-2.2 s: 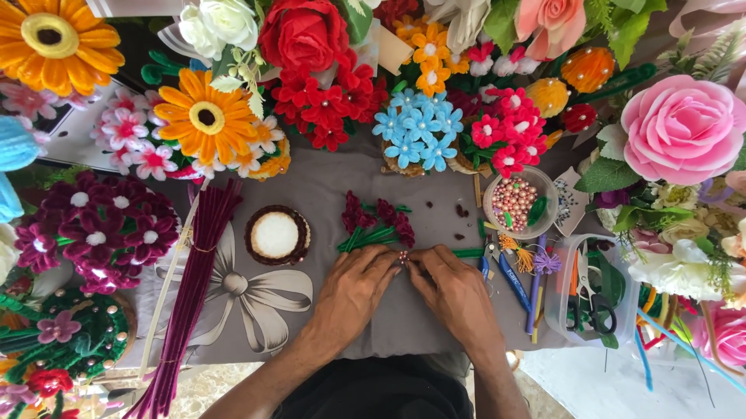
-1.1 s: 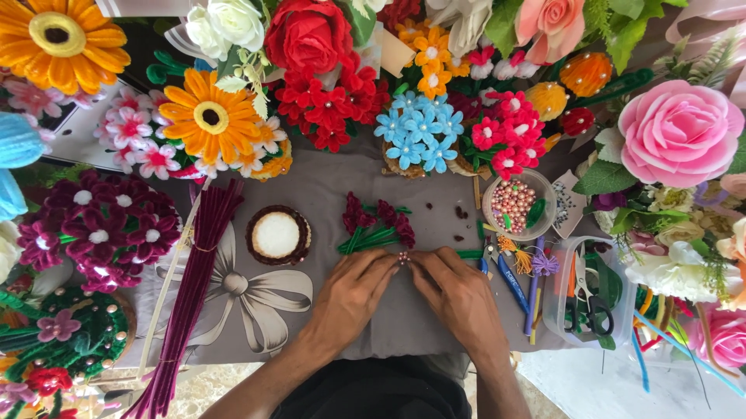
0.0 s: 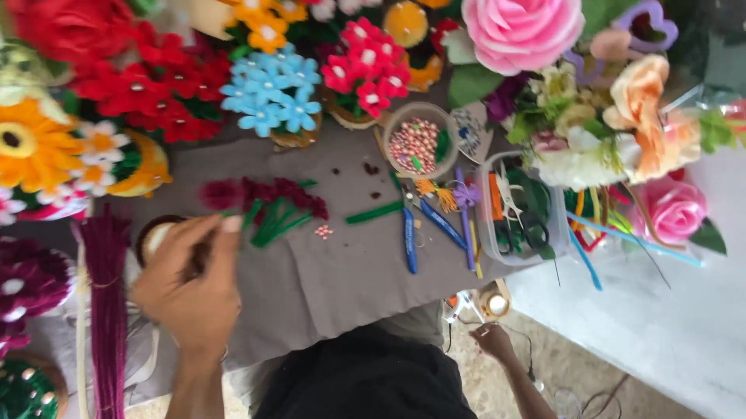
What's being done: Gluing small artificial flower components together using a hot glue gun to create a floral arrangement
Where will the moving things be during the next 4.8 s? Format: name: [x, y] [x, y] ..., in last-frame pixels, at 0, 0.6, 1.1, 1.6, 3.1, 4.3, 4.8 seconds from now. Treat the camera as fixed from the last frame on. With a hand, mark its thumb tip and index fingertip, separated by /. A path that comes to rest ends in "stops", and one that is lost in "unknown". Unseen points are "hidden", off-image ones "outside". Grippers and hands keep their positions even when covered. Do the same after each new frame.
maroon pipe-cleaner flower with green stem: [221, 196] [192, 238] [239, 224] [281, 213] [226, 258] [275, 319] [284, 326]
white hot glue gun: [462, 301] [477, 307] [489, 312] [605, 324] [432, 224] [357, 286] [363, 290]
left hand: [230, 219]/[220, 218] [224, 249]/[210, 251] [256, 249]/[251, 241] [289, 244]/[292, 235] [267, 248]/[291, 231] [343, 316]/[353, 307] [355, 322]/[357, 317]
right hand: [468, 331]/[473, 337] [447, 305]/[451, 318] [456, 334]/[467, 315] [512, 346]/[520, 325] [397, 259]/[394, 249] [402, 260]/[399, 241] [336, 242]/[338, 237]

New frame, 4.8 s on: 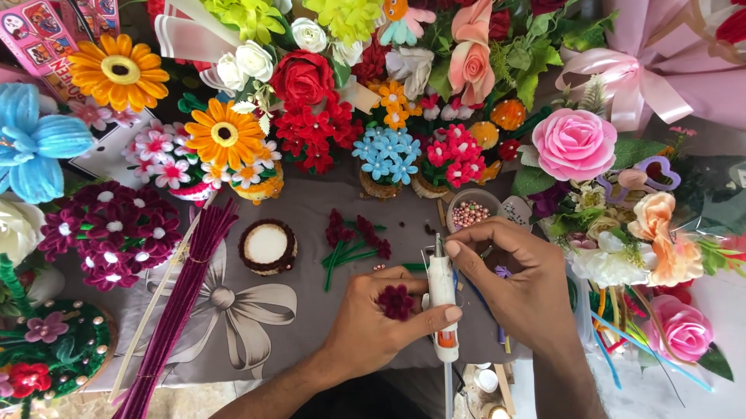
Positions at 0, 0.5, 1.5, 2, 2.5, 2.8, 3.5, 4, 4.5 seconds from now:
maroon pipe-cleaner flower with green stem: [395, 301] [400, 296] [380, 285] [368, 279] [365, 277] [367, 280] [360, 288] [362, 258] [374, 236]
white hot glue gun: [443, 303] [444, 298] [427, 288] [417, 284] [413, 283] [415, 287] [415, 290] [465, 267] [464, 225]
left hand: [455, 308]/[446, 313] [456, 303]/[448, 300] [437, 291]/[413, 312] [422, 284]/[424, 281] [418, 280]/[416, 291] [422, 287]/[420, 292] [415, 296]/[418, 300] [380, 276]/[393, 269] [377, 238]/[390, 213]
right hand: [452, 246]/[451, 245] [450, 237]/[450, 246] [524, 296]/[512, 307] [524, 343]/[513, 354] [490, 416]/[490, 418] outside/[491, 413] [401, 319]/[424, 266] [450, 291]/[432, 274] [416, 242]/[423, 241]

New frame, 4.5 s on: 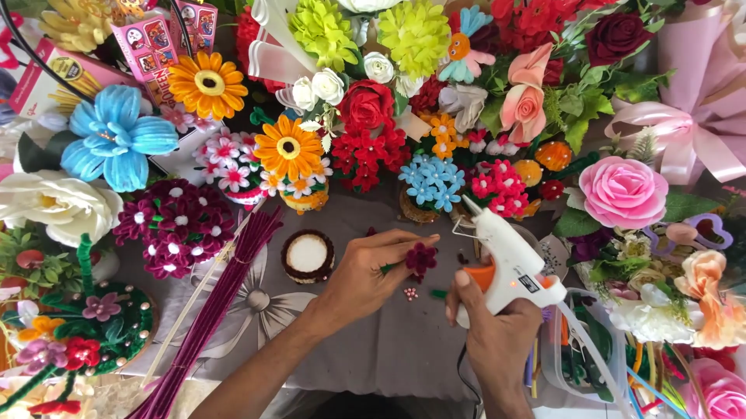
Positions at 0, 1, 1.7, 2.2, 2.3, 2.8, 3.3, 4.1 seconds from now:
maroon pipe-cleaner flower with green stem: [420, 258] [415, 264] [392, 235] stops
white hot glue gun: [511, 258] [475, 249] [467, 294] [452, 291] stops
left hand: [422, 261]/[437, 238] [410, 263]/[417, 251] [384, 235]/[389, 220] stops
right hand: [461, 269]/[467, 270] [431, 258]/[435, 260] [450, 310]/[452, 296] [436, 300]/[435, 290] [436, 301]/[437, 302] [434, 300]/[445, 297] stops

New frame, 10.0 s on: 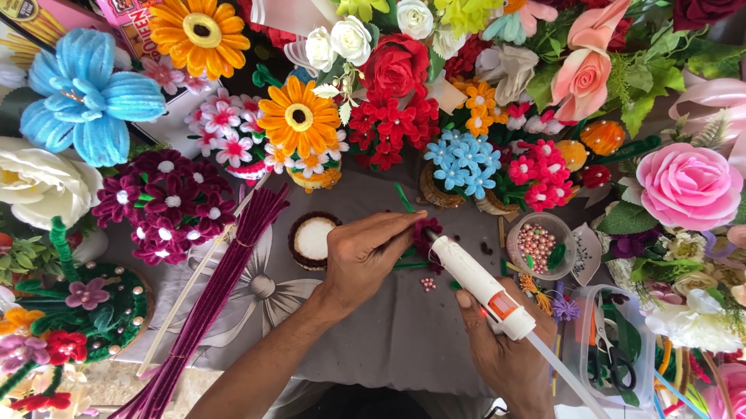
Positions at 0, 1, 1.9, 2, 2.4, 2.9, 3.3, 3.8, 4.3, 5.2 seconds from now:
white hot glue gun: [481, 287] [481, 288] [483, 290] [482, 288] [480, 289] [484, 295] [486, 295] [528, 310] [581, 314] [584, 285]
right hand: [463, 299]/[478, 305] [461, 298]/[480, 308] [464, 301]/[482, 310] [462, 301]/[479, 304] [463, 299]/[482, 311] [464, 306]/[483, 312] [466, 306]/[488, 318] [506, 319]/[495, 288] [600, 341]/[548, 296] [562, 282]/[552, 317]

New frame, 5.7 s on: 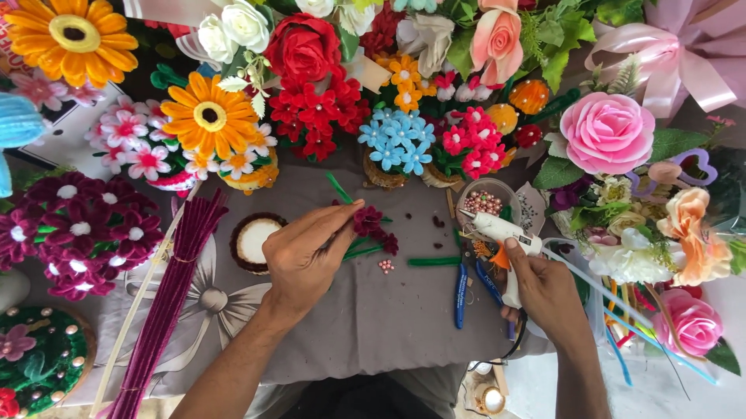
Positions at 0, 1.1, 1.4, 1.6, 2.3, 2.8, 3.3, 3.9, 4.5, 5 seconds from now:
white hot glue gun: [511, 241] [516, 249] [525, 260] [521, 289] [480, 274] [474, 269] stops
small pink pearl bead: hidden hidden hidden hidden hidden hidden hidden hidden [400, 268] [391, 255]
right hand: [507, 243]/[498, 289] [510, 263]/[516, 281] [516, 287]/[530, 294] [520, 324]/[537, 336] [469, 295]/[475, 313] [458, 291]/[473, 306] [497, 299]/[492, 294] [391, 276]/[388, 261] [400, 277]/[403, 267] [388, 263]/[397, 252]

